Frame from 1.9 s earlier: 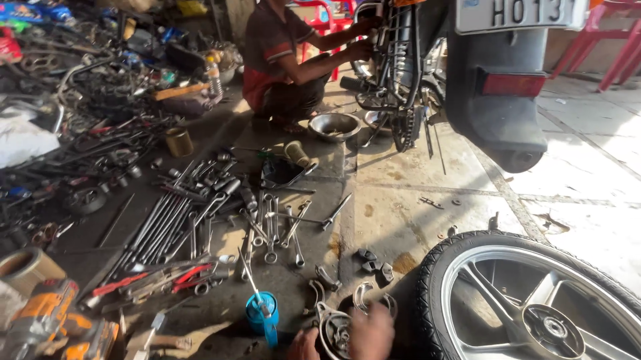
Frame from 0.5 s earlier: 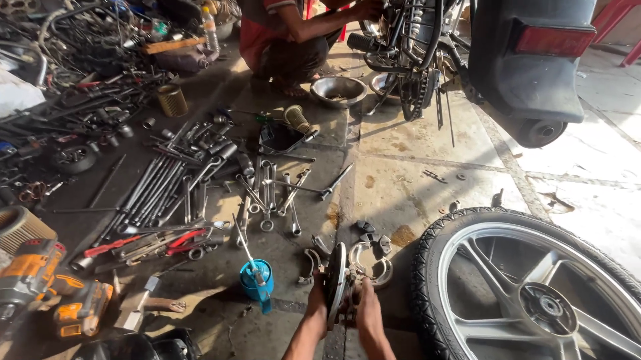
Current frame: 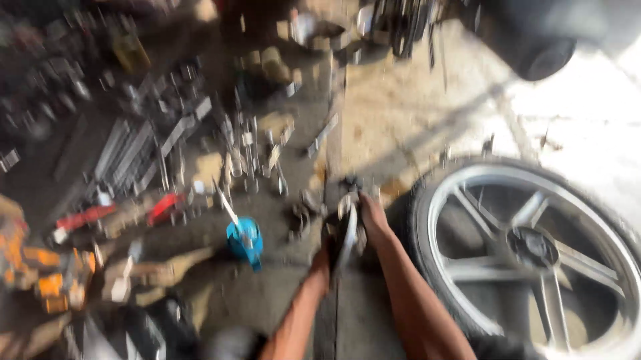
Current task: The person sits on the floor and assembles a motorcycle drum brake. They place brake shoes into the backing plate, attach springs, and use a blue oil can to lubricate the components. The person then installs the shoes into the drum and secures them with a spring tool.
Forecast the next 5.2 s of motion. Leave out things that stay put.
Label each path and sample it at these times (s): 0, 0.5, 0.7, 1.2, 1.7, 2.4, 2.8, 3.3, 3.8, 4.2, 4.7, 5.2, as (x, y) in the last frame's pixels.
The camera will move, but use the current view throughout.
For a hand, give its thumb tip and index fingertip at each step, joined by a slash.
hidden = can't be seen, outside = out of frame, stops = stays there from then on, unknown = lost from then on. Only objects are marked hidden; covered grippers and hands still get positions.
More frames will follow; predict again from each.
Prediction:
round metal brake backing plate: (345, 240) (341, 233) (347, 242) (349, 249) (365, 253) (362, 284) (343, 266) (341, 267) (345, 273) stops
pair of curved silver brake shoes: (359, 206) (359, 206) (359, 206) (359, 206) (359, 206) (359, 206) (359, 206) (359, 206) (364, 205) (363, 203) (349, 242) (324, 254)
left hand: (327, 236)/(347, 247) (317, 230)/(331, 240) (322, 234)/(342, 248) (331, 237)/(336, 252) (347, 238)/(349, 251) (362, 260)/(349, 252) (312, 259)/(306, 253) (308, 285)/(307, 276) (362, 229)/(344, 222) (353, 227)/(346, 214) (345, 236)/(343, 219) (339, 239)/(337, 223)
right hand: (367, 199)/(356, 207) (383, 238)/(367, 243) (363, 240)/(348, 242) (380, 248)/(361, 253) (388, 265)/(369, 261) (350, 304)/(338, 299) (376, 274)/(372, 277) (362, 271)/(366, 261) (379, 238)/(394, 241) (380, 241)/(381, 246) (369, 248)/(370, 245) (367, 246)/(364, 245)

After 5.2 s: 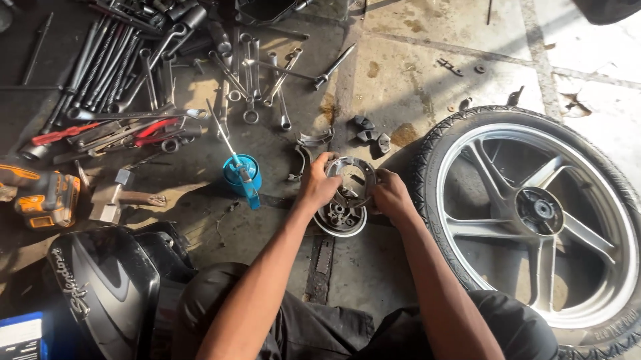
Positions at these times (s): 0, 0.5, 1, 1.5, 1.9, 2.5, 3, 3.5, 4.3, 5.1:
pair of curved silver brake shoes: (350, 181) (348, 176) (345, 178) (335, 168) (331, 170) (331, 183) (334, 183) (339, 183) (338, 182) (352, 171)
left hand: (339, 174)/(337, 156) (349, 164)/(344, 158) (348, 164)/(346, 161) (342, 158)/(339, 155) (345, 160)/(344, 159) (352, 167)/(352, 163) (346, 159)/(355, 166) (346, 158)/(355, 167) (357, 166)/(354, 162) (353, 149)/(352, 139)
right hand: (368, 184)/(365, 182) (367, 184)/(363, 179) (368, 189)/(362, 180) (379, 169)/(377, 160) (373, 170)/(374, 173) (353, 188)/(352, 180) (355, 182)/(357, 177) (352, 185)/(353, 170) (364, 178)/(359, 169) (380, 175)/(375, 151)

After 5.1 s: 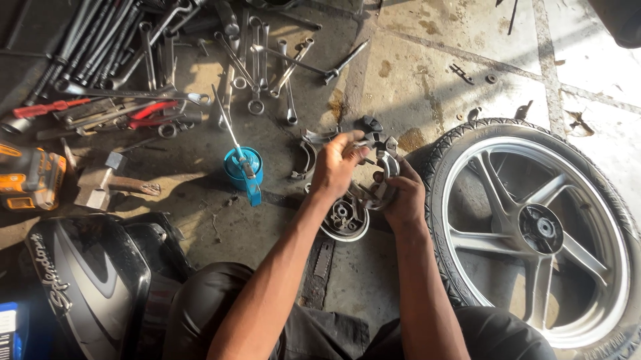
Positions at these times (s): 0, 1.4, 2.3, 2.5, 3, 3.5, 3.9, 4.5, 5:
pair of curved silver brake shoes: (373, 179) (405, 178) (368, 180) (361, 183) (354, 185) (336, 175) (337, 180) (336, 189) (330, 178)
left hand: (364, 149)/(363, 138) (411, 189)/(419, 175) (377, 165)/(371, 152) (361, 155)/(358, 151) (345, 148)/(348, 159) (333, 144)/(336, 149) (335, 149)/(334, 155) (342, 161)/(338, 160) (331, 152)/(330, 154)
right hand: (390, 179)/(386, 153) (417, 160)/(424, 152) (386, 178)/(381, 159) (381, 172)/(373, 159) (373, 173)/(367, 159) (355, 164)/(350, 155) (355, 166)/(350, 156) (351, 164)/(346, 162) (367, 147)/(352, 154)

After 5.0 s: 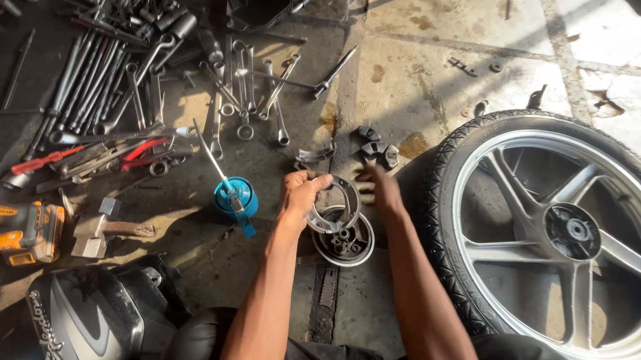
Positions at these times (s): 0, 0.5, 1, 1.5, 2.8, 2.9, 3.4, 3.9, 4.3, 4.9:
pair of curved silver brake shoes: (333, 204) (339, 194) (341, 202) (343, 201) (380, 203) (379, 208) (378, 202) (337, 201) (354, 220) (355, 229)
left hand: (331, 177)/(329, 179) (336, 171)/(334, 173) (346, 178)/(342, 177) (351, 179)/(344, 180) (375, 210)/(374, 188) (372, 214)/(369, 189) (389, 182)/(379, 162) (338, 175)/(337, 174) (366, 199)/(365, 197) (366, 207)/(358, 205)
right hand: (369, 166)/(355, 174) (367, 168)/(369, 167) (366, 202)/(363, 198) (363, 204)/(360, 193) (379, 219)/(381, 205) (376, 221)/(380, 206) (380, 220)/(370, 201) (384, 217)/(382, 217) (379, 208)/(376, 204) (375, 213)/(365, 219)

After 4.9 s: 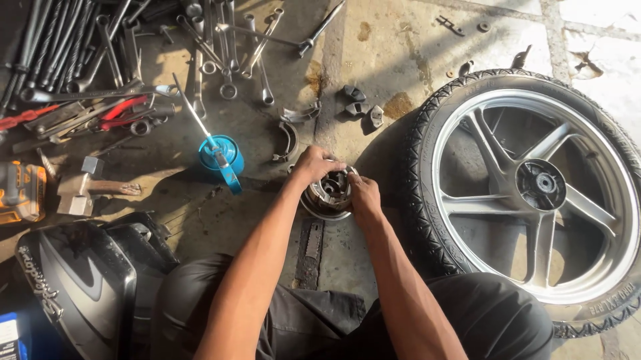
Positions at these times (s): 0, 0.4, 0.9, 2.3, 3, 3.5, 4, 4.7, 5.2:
pair of curved silver brake shoes: (332, 187) (331, 182) (325, 192) (327, 197) (325, 197) (326, 199) (325, 198) (339, 199) (328, 174)
left hand: (342, 165)/(335, 163) (335, 171)/(314, 170) (320, 181)/(304, 179) (326, 180)/(317, 181) (321, 177)/(310, 178) (319, 180)/(308, 184) (318, 174)/(303, 179) (332, 166)/(327, 167) (325, 169)/(306, 155)
right hand: (350, 171)/(341, 177) (352, 174)/(342, 179) (342, 176)/(333, 183) (336, 181)/(337, 175) (334, 186)/(339, 178) (334, 186)/(337, 179) (335, 174)/(341, 175) (358, 186)/(368, 176) (340, 174)/(347, 167)

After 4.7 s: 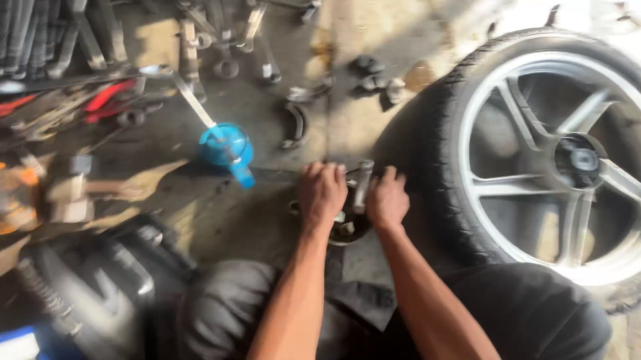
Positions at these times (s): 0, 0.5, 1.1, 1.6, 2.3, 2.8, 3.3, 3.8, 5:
pair of curved silver brake shoes: (350, 188) (337, 163) (340, 188) (336, 184) (336, 179) (334, 178) (322, 151) (325, 156) (324, 159)
left hand: (341, 154)/(335, 155) (333, 157)/(310, 142) (335, 156)/(345, 153) (325, 149)/(329, 156) (325, 148)/(330, 156) (339, 149)/(334, 155) (297, 132)/(302, 132) (300, 141)/(305, 140) (296, 144)/(299, 146)
right hand: (368, 171)/(378, 159) (351, 162)/(357, 153) (354, 177)/(363, 165) (347, 176)/(351, 160) (347, 172)/(351, 155) (344, 172)/(349, 153) (338, 174)/(328, 170) (327, 171)/(334, 161) (356, 153)/(340, 151)

